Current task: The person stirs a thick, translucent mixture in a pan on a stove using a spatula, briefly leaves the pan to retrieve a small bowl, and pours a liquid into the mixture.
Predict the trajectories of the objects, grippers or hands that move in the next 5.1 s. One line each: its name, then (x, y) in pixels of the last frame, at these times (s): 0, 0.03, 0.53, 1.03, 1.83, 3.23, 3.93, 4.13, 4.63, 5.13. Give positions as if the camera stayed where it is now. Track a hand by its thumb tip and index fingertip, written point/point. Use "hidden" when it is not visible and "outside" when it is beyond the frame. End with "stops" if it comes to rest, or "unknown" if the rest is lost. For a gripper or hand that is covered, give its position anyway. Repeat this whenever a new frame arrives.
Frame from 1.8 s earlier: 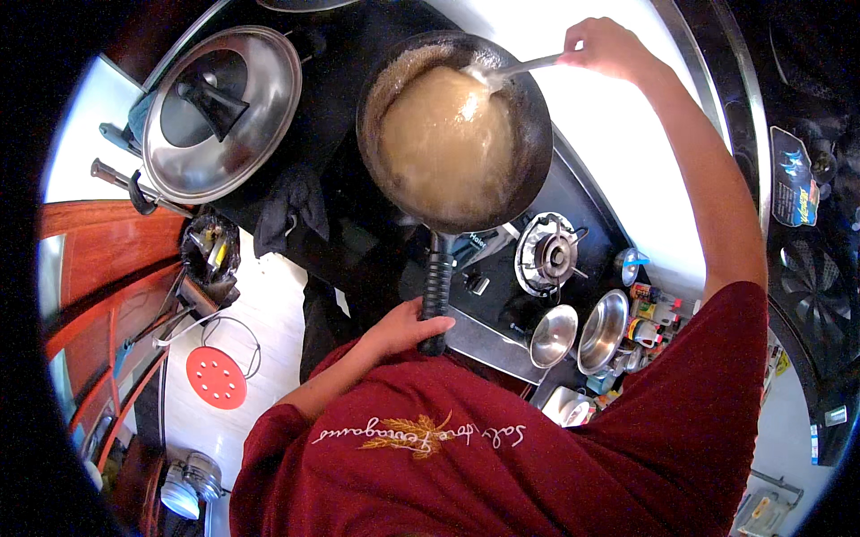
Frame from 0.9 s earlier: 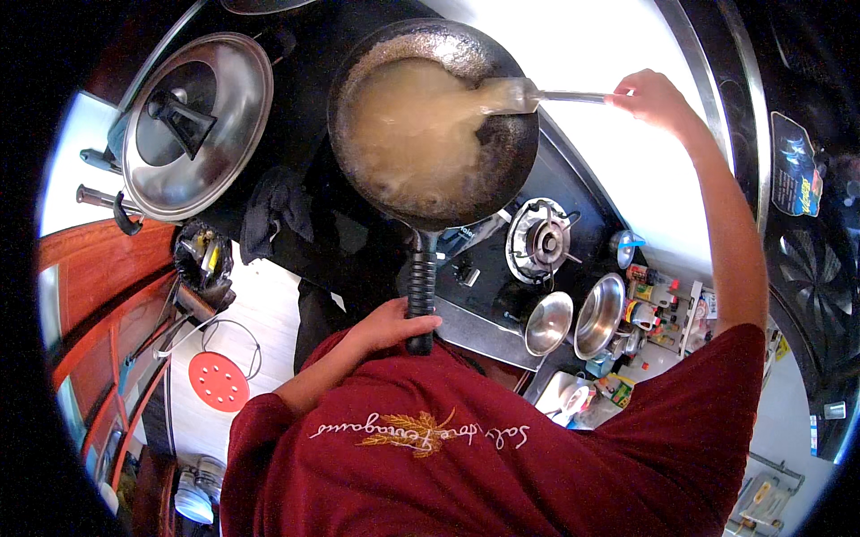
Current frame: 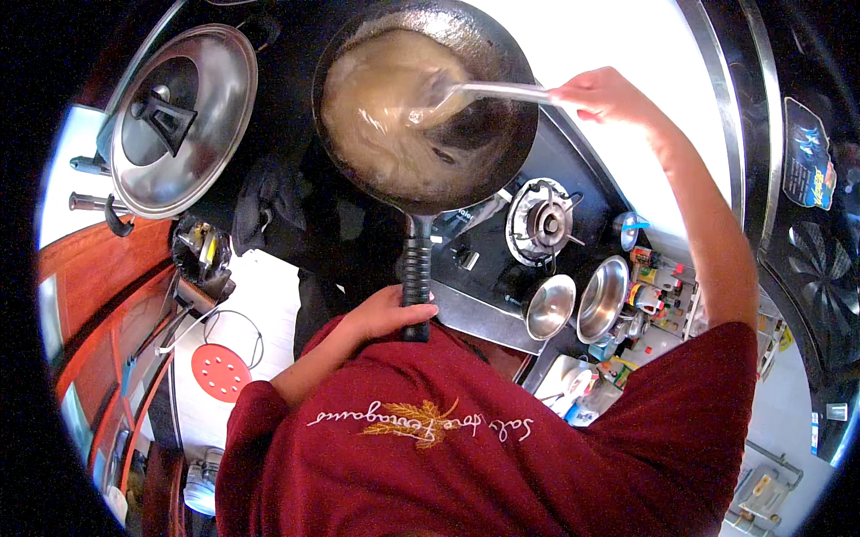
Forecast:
long-handled metal spatula: (490, 90) (485, 85) (483, 128) (519, 153) (415, 181) (443, 192) (440, 143) (486, 134) (470, 133) (469, 130)
left hand: (430, 312)/(429, 300) (429, 312)/(429, 300) (433, 311)/(428, 305) (433, 312)/(427, 305) (434, 311)/(427, 310) (434, 311)/(417, 316) stops
right hand: (550, 97)/(561, 109) (560, 92)/(572, 103) (551, 118)/(559, 130) (562, 122)/(574, 129) (466, 207)/(455, 239) (481, 227)/(489, 243) (467, 186)/(469, 205) (539, 204)/(521, 224) (506, 176)/(523, 177) (513, 155)/(532, 162)

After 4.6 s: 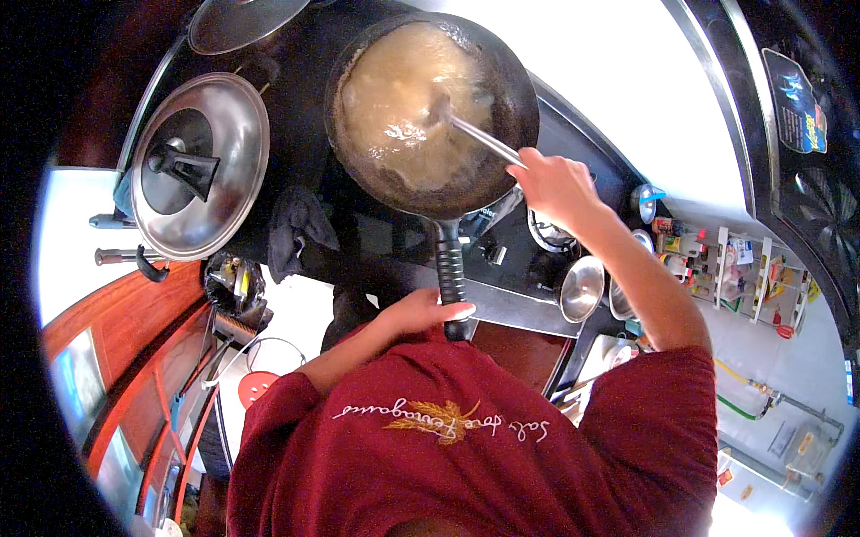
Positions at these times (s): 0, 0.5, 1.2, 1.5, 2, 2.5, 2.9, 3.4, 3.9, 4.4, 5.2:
long-handled metal spatula: (480, 136) (478, 133) (519, 151) (478, 121) (491, 91) (480, 79) (524, 101) (526, 179) (509, 190) (520, 165) (511, 115)
right hand: (520, 171)/(536, 170) (523, 151)/(542, 154) (579, 165)/(592, 170) (516, 148)/(535, 153) (530, 115)/(543, 114) (525, 100)/(532, 93) (560, 116)/(575, 115) (572, 189)/(590, 194) (557, 221)/(572, 236) (566, 203)/(576, 223) (540, 150)/(562, 156)

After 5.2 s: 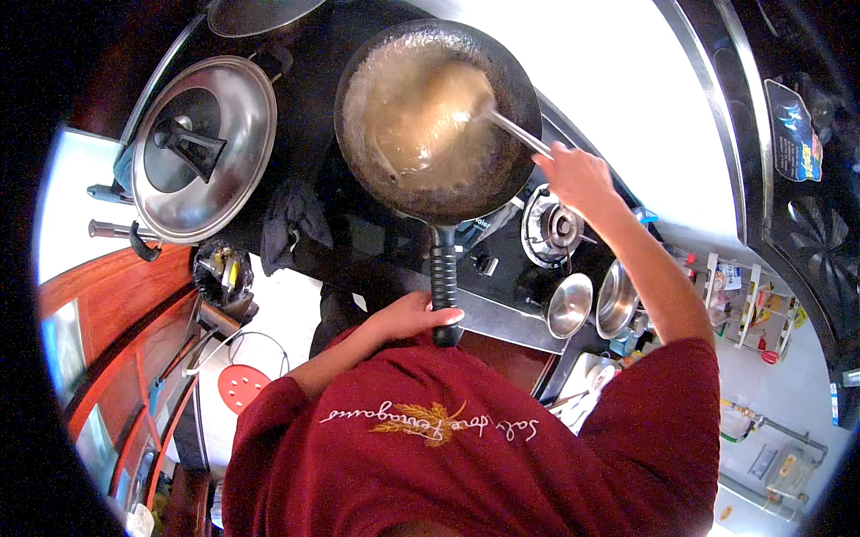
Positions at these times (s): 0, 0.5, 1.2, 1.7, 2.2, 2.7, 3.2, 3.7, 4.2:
long-handled metal spatula: (511, 128) (509, 129) (512, 186) (526, 166) (486, 130) (476, 129) (483, 126) (460, 147) (442, 179)
right hand: (536, 163)/(558, 171) (537, 160)/(558, 164) (551, 203)/(568, 204) (582, 190)/(603, 196) (526, 175)/(525, 195) (513, 166)/(521, 190) (517, 160)/(529, 178) (502, 172)/(520, 191) (499, 203)/(520, 224)

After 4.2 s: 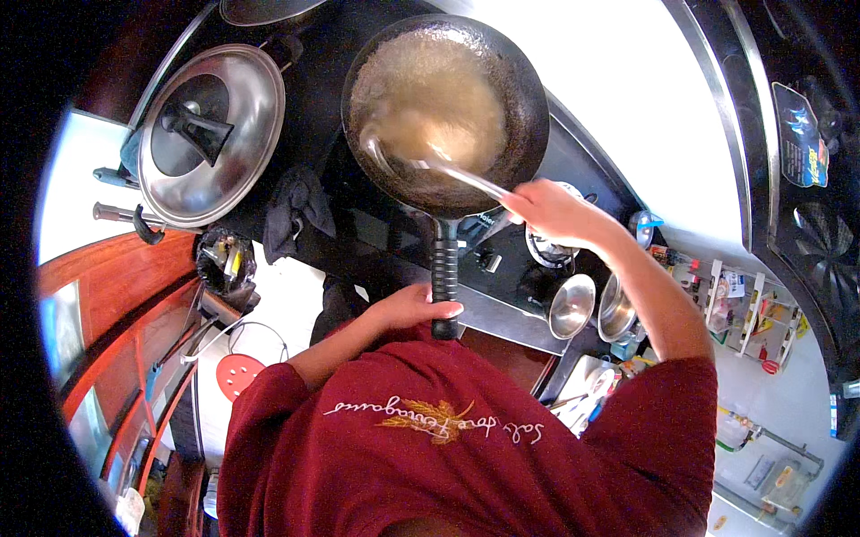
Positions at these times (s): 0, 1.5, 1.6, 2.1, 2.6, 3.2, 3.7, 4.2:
long-handled metal spatula: (450, 172) (529, 79) (532, 70) (540, 73) (494, 37) (526, 30) (554, 87) (547, 95)
right hand: (507, 198)/(527, 221) (579, 113)/(587, 109) (564, 84)/(570, 78) (581, 70)/(579, 56) (533, 41)/(534, 29) (585, 28)/(591, 16) (605, 96)/(626, 96) (596, 102)/(615, 102)

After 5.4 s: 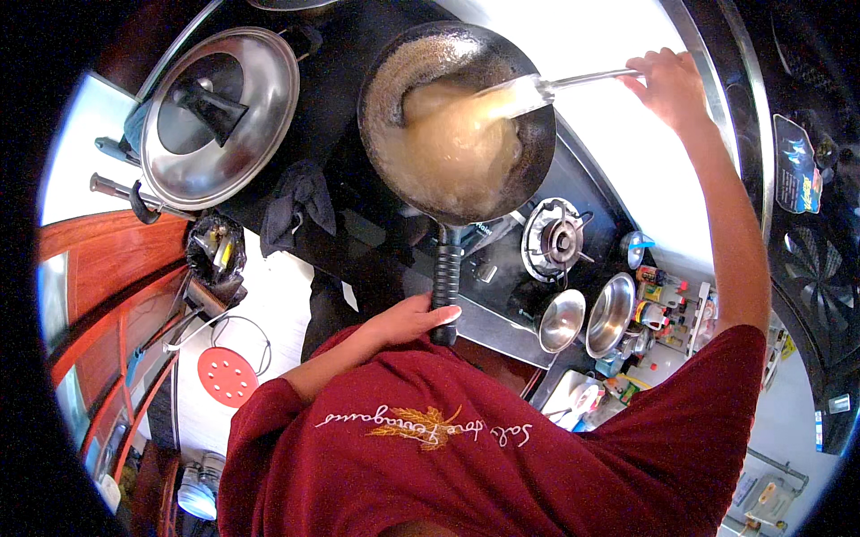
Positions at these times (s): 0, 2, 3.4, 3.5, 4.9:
long-handled metal spatula: (562, 83) (502, 136) (470, 91) (487, 88) (519, 198)
right hand: (621, 79)/(632, 70) (557, 165)/(573, 166) (514, 110)/(541, 120) (534, 109)/(559, 120) (545, 239)/(553, 219)

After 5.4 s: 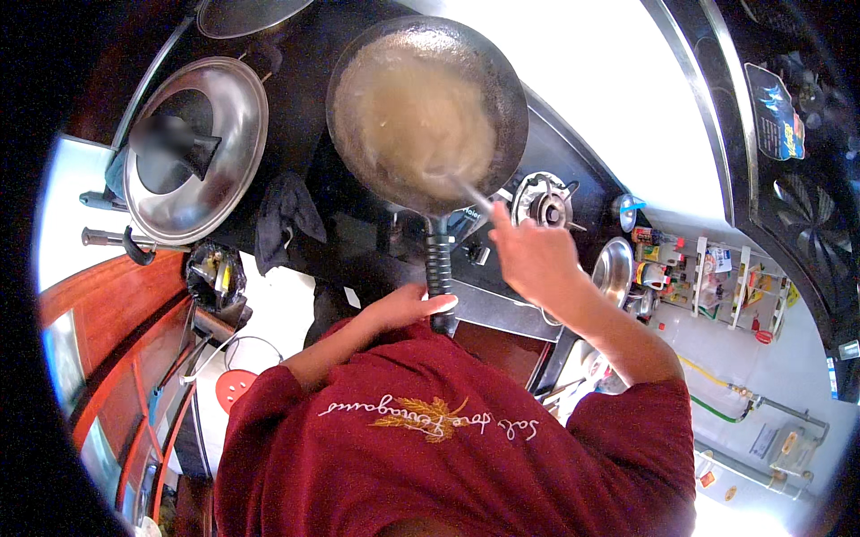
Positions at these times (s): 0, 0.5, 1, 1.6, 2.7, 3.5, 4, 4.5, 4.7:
long-handled metal spatula: (470, 193) (457, 175) (461, 143) (491, 160) (468, 129) (498, 165) (513, 143) (496, 123) (477, 169)
left hand: (453, 298)/(445, 304) (442, 298)/(432, 303) (448, 310)/(431, 304) (439, 332)/(456, 317) (449, 332)/(464, 316) stops
right hand: (504, 227)/(508, 195) (489, 213)/(490, 192) (482, 188)/(489, 172) (502, 203)/(507, 192) (487, 169)/(487, 153) (523, 196)/(520, 174) (531, 178)/(525, 155) (518, 165)/(511, 146) (522, 194)/(510, 172)

